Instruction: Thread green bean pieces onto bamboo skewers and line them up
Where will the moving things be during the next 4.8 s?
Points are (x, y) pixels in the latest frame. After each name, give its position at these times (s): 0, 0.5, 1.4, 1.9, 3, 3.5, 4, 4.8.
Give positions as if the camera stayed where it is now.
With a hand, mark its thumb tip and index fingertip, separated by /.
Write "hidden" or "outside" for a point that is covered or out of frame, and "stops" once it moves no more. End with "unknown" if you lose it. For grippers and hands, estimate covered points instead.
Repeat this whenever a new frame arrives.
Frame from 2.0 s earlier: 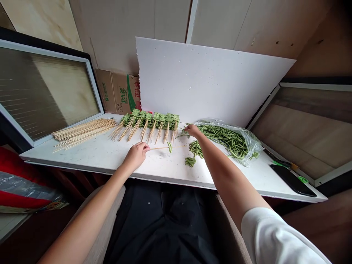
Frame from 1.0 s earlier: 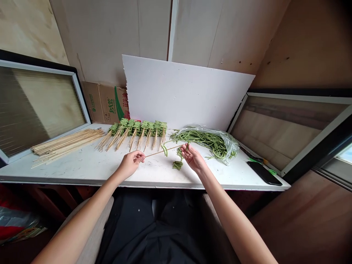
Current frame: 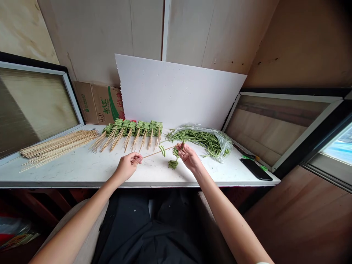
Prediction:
green bean piece: (182, 146) (182, 146) (181, 147) (179, 147) (168, 152) (162, 148) (165, 150) (165, 151)
green bean piece: hidden hidden hidden hidden hidden (170, 163) (180, 146) (182, 144)
left hand: (143, 158)/(141, 159) (142, 158)/(141, 159) (136, 158)/(138, 159) (135, 158)/(138, 159) (140, 159)/(142, 160) stops
right hand: (183, 145)/(181, 144) (182, 144)/(180, 144) (181, 146)/(181, 146) (180, 145)/(179, 145) (175, 149)/(175, 144) (172, 166)/(171, 165) (181, 145)/(179, 147) (183, 143)/(180, 144)

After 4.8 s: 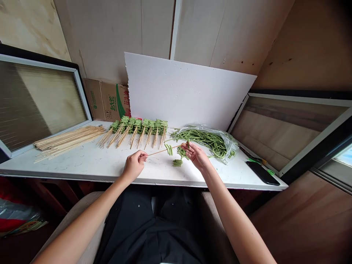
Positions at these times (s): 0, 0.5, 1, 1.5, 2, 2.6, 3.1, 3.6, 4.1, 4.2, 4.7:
green bean piece: (188, 144) (187, 144) (185, 146) (183, 146) (182, 148) (173, 149) stops
green bean piece: hidden hidden hidden hidden hidden hidden (176, 161) (184, 148) (187, 147) stops
right hand: (189, 143)/(186, 143) (188, 143)/(185, 144) (186, 145)/(184, 145) (184, 145)/(182, 146) (183, 147)/(182, 148) (185, 146)/(180, 145) (178, 160)/(176, 160) (186, 148)/(183, 148) (188, 146)/(186, 146) stops

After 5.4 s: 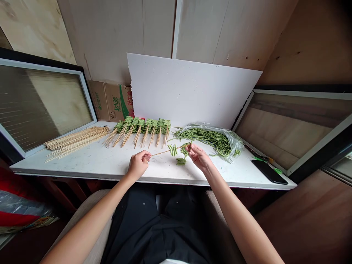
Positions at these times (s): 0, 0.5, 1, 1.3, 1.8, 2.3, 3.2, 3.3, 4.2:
green bean piece: (190, 146) (186, 149) (185, 150) (178, 152) (174, 147) stops
green bean piece: hidden hidden hidden hidden hidden (180, 160) (189, 146) stops
right hand: (191, 145)/(190, 144) (188, 147)/(187, 147) (186, 148)/(185, 148) (179, 151)/(180, 153) (180, 157)/(179, 156) (182, 158)/(179, 158) (190, 146)/(188, 146) stops

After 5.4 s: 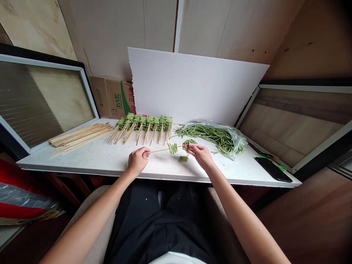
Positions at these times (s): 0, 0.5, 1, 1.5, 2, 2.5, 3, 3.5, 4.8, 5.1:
left hand: (145, 153)/(150, 153) (145, 154)/(149, 153) (144, 153)/(149, 153) (144, 152)/(149, 152) (144, 152)/(149, 152) (143, 152)/(148, 152) (144, 153)/(149, 153) (143, 152)/(148, 151) (147, 154)/(154, 154) (155, 153)/(156, 155)

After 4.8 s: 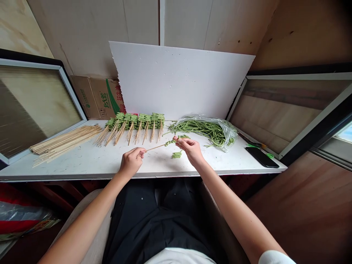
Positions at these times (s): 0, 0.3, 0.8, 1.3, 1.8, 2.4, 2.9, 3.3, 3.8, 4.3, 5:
green bean piece: hidden hidden hidden hidden (175, 154) (178, 147) (180, 145) (182, 146) (181, 146) (179, 150) (184, 139)
left hand: (138, 153)/(146, 152) (146, 152)/(148, 153) (143, 153)/(147, 155) stops
right hand: (179, 139)/(178, 142) (180, 138)/(179, 140) (177, 141)/(177, 143) (174, 142)/(174, 143) (177, 153)/(175, 153) (176, 145)/(176, 148) (172, 145)/(181, 145) (171, 146)/(184, 146) (169, 148)/(182, 148) (184, 138)/(182, 145) (186, 137)/(184, 139)

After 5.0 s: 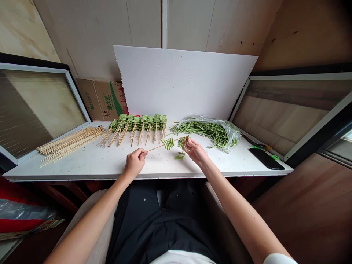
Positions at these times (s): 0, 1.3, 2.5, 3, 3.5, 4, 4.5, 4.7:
bamboo skewer with green bean pieces: (163, 145) (163, 148) (157, 141) (158, 143) (160, 144) (163, 147) stops
green bean piece: (186, 141) (181, 143) (167, 137) (168, 139) (170, 140) (174, 144) stops
green bean piece: hidden hidden hidden (180, 155) (185, 143) stops
right hand: (188, 139)/(186, 141) (183, 141)/(182, 142) (202, 134)/(181, 140) (183, 152)/(180, 153) (183, 142)/(183, 141) stops

